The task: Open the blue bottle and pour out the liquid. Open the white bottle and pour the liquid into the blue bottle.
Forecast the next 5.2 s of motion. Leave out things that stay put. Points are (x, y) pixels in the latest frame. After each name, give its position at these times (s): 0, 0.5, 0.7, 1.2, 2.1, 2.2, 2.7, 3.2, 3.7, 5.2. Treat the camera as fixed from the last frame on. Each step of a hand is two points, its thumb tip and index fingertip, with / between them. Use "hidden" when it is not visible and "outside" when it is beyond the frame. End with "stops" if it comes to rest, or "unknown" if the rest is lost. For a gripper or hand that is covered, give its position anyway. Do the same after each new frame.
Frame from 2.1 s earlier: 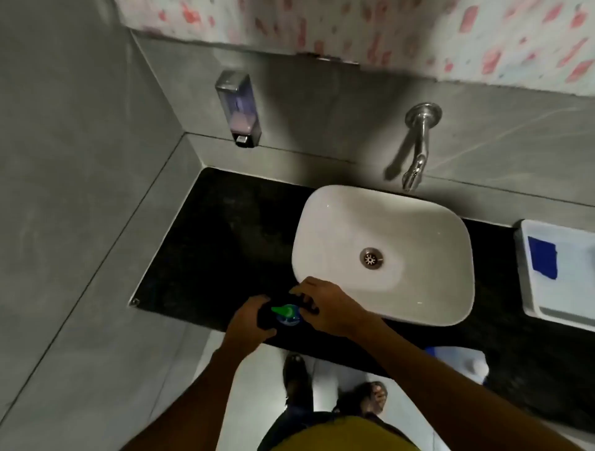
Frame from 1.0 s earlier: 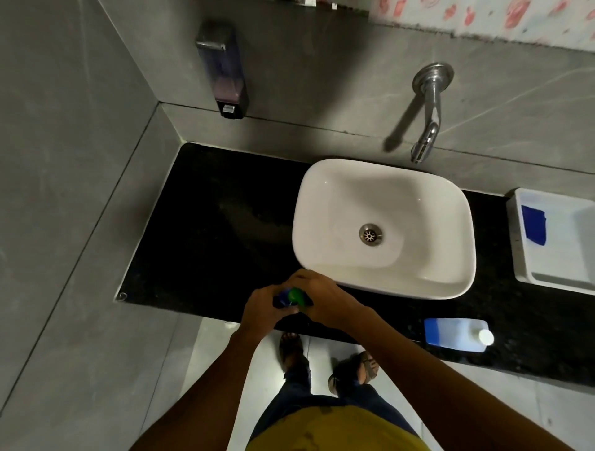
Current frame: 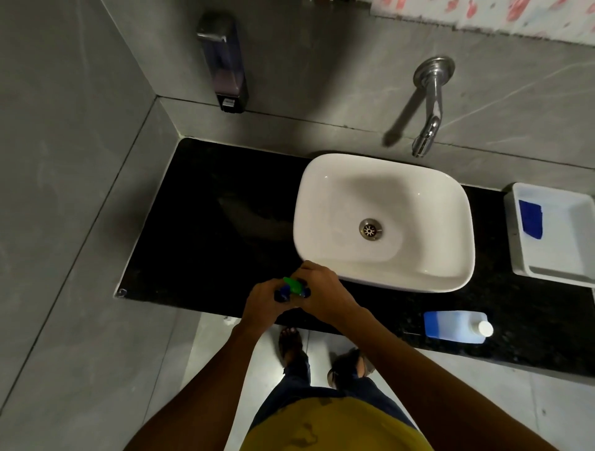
blue soap bottle: (283, 293) (289, 292) (292, 292) stops
green pump cap with tube: (295, 285) (343, 286) (358, 292) (374, 309) (361, 306) (363, 305) (364, 318) stops
white plastic refill bottle: (456, 326) (456, 326) (456, 326) (456, 326) (456, 326) (456, 326) (454, 327) (444, 324) (446, 325) (436, 323)
small white screw cap: (485, 328) (485, 328) (485, 328) (485, 328) (485, 328) (485, 328) (486, 328) (487, 327) (485, 326) (473, 339)
left hand: (302, 301)/(288, 290) (299, 305)/(294, 284) (302, 307)/(297, 286) (303, 306)/(298, 285) (292, 322)/(277, 318) (296, 332)/(282, 335) (426, 349)/(417, 329) (482, 342)/(462, 313) (486, 342)/(464, 315) (464, 351)/(448, 310)
right hand: (291, 297)/(293, 279) (338, 297)/(345, 283) (356, 302)/(362, 287) (375, 317)/(379, 302) (365, 312)/(362, 298) (368, 314)/(366, 298) (463, 329)/(468, 315) (476, 336)/(481, 319) (469, 337)/(482, 313) (473, 349)/(470, 332)

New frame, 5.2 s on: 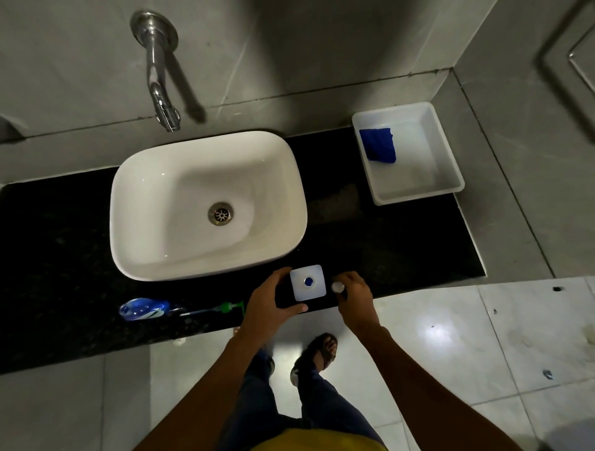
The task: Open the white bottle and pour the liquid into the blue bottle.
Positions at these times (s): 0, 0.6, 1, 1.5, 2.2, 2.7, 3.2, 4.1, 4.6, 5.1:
blue soap bottle: (145, 310) (145, 310) (145, 310) (142, 310) (134, 220) (154, 146) (154, 133) (157, 126) stops
white plastic refill bottle: (308, 284) (311, 281) (314, 280) (307, 282) (257, 192) (219, 95) (210, 73) (206, 52) (198, 46) (199, 43)
left hand: (308, 308)/(292, 271) (245, 337)/(238, 332) (170, 332)/(138, 326) (155, 321)/(143, 306) (148, 231)/(123, 206) (158, 150)/(145, 133) (165, 129)/(138, 114) (166, 125)/(141, 107) (168, 124)/(142, 109) (165, 120)/(141, 104)
right hand: (339, 297)/(335, 281) (315, 311)/(322, 266) (301, 306)/(307, 267) (283, 306)/(297, 274) (207, 221)/(231, 168) (187, 128)/(194, 52) (184, 101)/(180, 33) (190, 72)/(165, 6) (168, 57)/outside (189, 56)/outside

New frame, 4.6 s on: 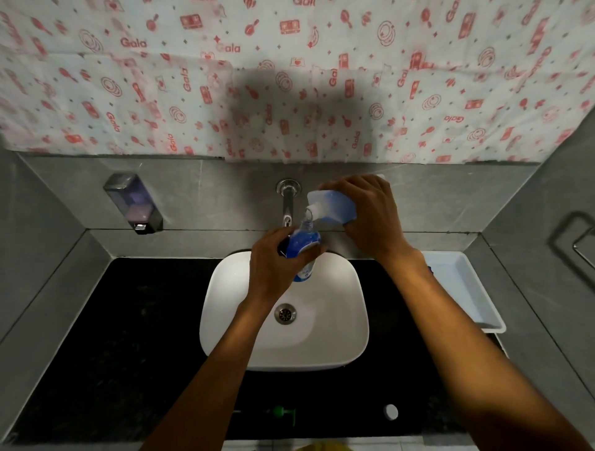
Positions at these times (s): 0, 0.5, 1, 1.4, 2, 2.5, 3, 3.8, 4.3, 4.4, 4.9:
right hand: (328, 215)/(332, 188) (336, 215)/(334, 185) (333, 214)/(331, 184) (336, 216)/(332, 185) (337, 216)/(334, 186) stops

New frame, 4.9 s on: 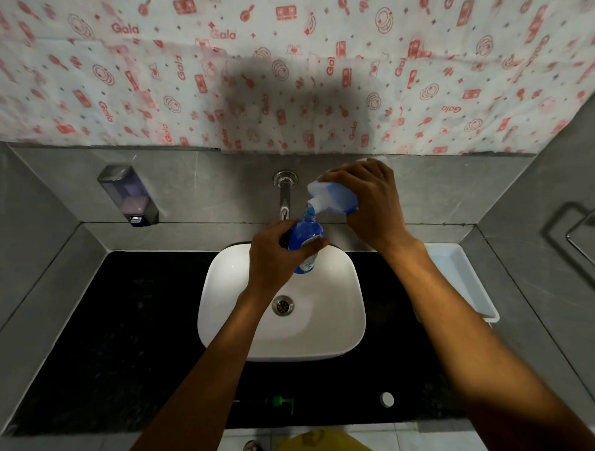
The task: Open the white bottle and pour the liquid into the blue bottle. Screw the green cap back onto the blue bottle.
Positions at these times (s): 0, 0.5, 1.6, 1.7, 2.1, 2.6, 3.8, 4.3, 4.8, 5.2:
blue soap bottle: (306, 241) (305, 242) (303, 246) (299, 254) (292, 330) (227, 399) (204, 390) stops
green pump cap with tube: (278, 401) (278, 401) (278, 401) (278, 401) (278, 401) (278, 401) (272, 396) (252, 387) (230, 374) (198, 376)
white plastic refill bottle: (333, 198) (332, 198) (334, 212) (338, 228) (333, 334) (344, 391) (332, 382) stops
left hand: (317, 241)/(301, 225) (316, 241)/(300, 225) (316, 248)/(299, 229) (315, 255)/(296, 236) (308, 343)/(294, 318) (242, 413)/(232, 387) (216, 402)/(210, 379) stops
right hand: (339, 206)/(333, 177) (337, 206)/(332, 176) (324, 234)/(334, 196) (325, 249)/(338, 213) (323, 355)/(334, 315) (333, 416)/(344, 372) (275, 406)/(272, 383) (253, 401)/(254, 381) (233, 388)/(230, 369) (201, 386)/(199, 368)

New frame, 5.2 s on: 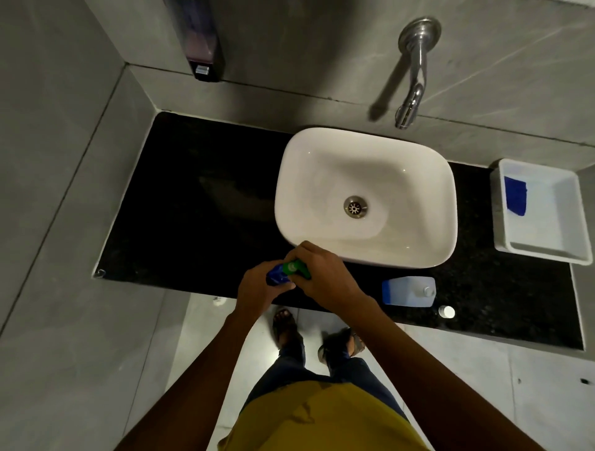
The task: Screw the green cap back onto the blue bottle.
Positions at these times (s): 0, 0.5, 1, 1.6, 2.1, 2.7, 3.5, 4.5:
blue soap bottle: (277, 275) (275, 277) (278, 276) (278, 277) (276, 278) (275, 278) (274, 280) (197, 241)
green pump cap with tube: (295, 268) (288, 273) (283, 275) (284, 268) (286, 269) (286, 274) (287, 275) (187, 231)
left hand: (294, 285)/(282, 264) (292, 284)/(283, 265) (288, 286)/(280, 266) (292, 285)/(280, 268) (292, 285)/(282, 266) (293, 285)/(283, 266) (287, 281)/(280, 267) (212, 244)/(197, 233)
right hand: (291, 276)/(289, 258) (285, 279)/(286, 266) (285, 286)/(289, 249) (281, 287)/(286, 244) (281, 283)/(284, 248) (285, 277)/(286, 263) (279, 271)/(289, 269) (229, 257)/(232, 230)

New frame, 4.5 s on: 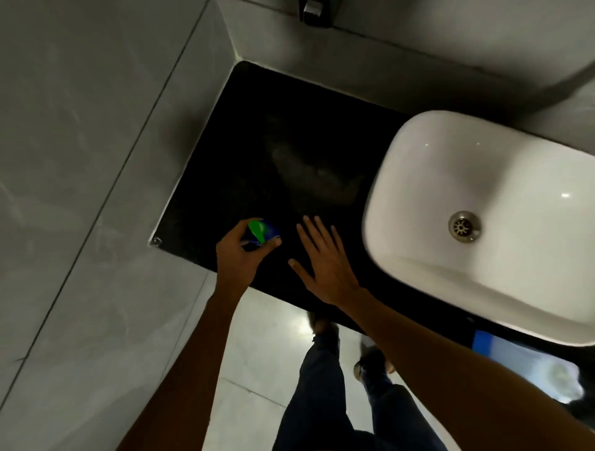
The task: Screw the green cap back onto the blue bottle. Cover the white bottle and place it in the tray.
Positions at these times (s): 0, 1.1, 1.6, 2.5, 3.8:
blue soap bottle: (263, 236) (279, 242) stops
green pump cap with tube: (257, 230) (270, 239) stops
small white screw cap: (560, 394) (560, 394) (560, 394) (562, 382) (539, 372)
left hand: (278, 241)/(264, 224) (399, 357)/(396, 359) (570, 420)/(532, 348) (548, 402)/(529, 345) (522, 381)/(511, 342)
right hand: (293, 258)/(302, 225) (426, 382)/(439, 349) (548, 418)/(570, 393) (570, 407)/(581, 381) (526, 389)/(584, 375)

